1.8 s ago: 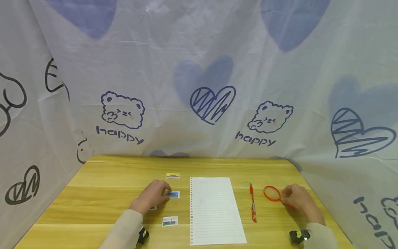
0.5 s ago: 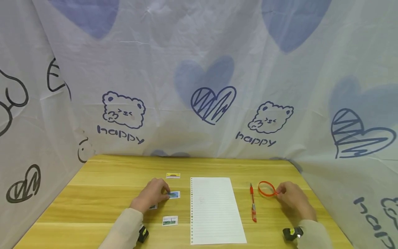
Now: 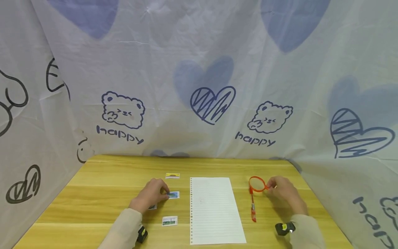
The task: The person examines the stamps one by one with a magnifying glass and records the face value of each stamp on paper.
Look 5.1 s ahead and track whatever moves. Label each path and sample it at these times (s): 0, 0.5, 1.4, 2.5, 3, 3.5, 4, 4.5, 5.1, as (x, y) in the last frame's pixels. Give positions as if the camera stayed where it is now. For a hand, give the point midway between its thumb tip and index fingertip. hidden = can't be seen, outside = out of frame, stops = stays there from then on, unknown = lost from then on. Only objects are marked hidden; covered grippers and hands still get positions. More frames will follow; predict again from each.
orange magnifying glass: (265, 187) (257, 186) (235, 187) (212, 185) (203, 186) (197, 186) (193, 188) (190, 191) (188, 192)
right hand: (264, 186) (255, 185) (234, 185) (213, 182) (205, 183) (199, 184) (195, 186) (192, 187) (190, 188)

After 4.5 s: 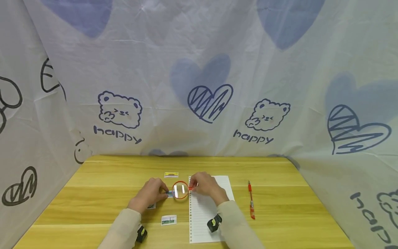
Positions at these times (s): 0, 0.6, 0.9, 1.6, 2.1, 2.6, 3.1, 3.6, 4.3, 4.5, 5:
orange magnifying glass: (188, 190) (187, 191) (187, 191) (186, 191) (186, 192) (186, 192) (186, 192) (189, 190) (204, 185) (211, 184) (231, 184)
right hand: (191, 186) (189, 187) (189, 187) (189, 188) (189, 188) (189, 189) (189, 188) (191, 187) (205, 182) (212, 181) (231, 182)

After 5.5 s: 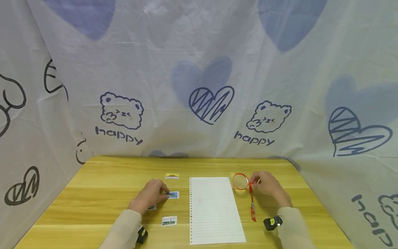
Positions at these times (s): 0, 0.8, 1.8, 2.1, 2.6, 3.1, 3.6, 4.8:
orange magnifying glass: (249, 184) (267, 191) (282, 196) (284, 198) stops
left hand: (169, 192) (169, 192) (169, 192) (169, 191) (169, 192) (169, 192) (178, 189) (193, 208)
right hand: (248, 183) (265, 190) (279, 194) (280, 195) (281, 196) (281, 193) (266, 188) (247, 189)

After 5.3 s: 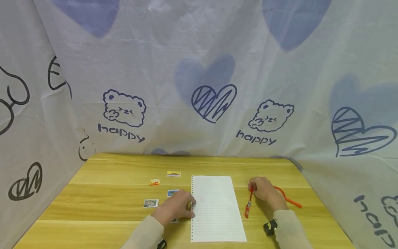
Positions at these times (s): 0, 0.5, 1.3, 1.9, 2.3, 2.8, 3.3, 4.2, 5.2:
red pen: (250, 200) (246, 197) (248, 200) (243, 189) (240, 172) (235, 170) (240, 177) (237, 181) (230, 188)
right hand: (248, 188) (247, 188) (249, 189) (245, 181) (241, 180) (234, 180) (230, 183) (222, 184) (214, 191)

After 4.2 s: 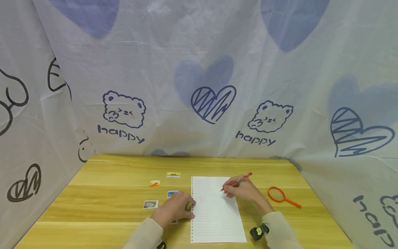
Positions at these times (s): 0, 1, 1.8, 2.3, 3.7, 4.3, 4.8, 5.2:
red pen: (237, 182) (230, 189) (227, 188) (226, 188) (228, 188) (228, 187) (233, 185) (240, 182)
right hand: (221, 185) (214, 192) (211, 193) (211, 193) (213, 195) (213, 193) (218, 189) (228, 184)

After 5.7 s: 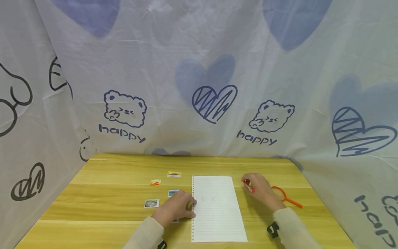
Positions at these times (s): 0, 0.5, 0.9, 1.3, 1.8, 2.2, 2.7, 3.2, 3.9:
red pen: (248, 187) (252, 195) (255, 199) (255, 203) stops
left hand: (195, 206) (195, 205) (195, 206) (195, 206) (195, 206) (195, 206) (195, 206) (195, 206) (169, 181)
right hand: (240, 180) (247, 183) (248, 184) (248, 185) (248, 185) (248, 185) (248, 186) (250, 182) (270, 186)

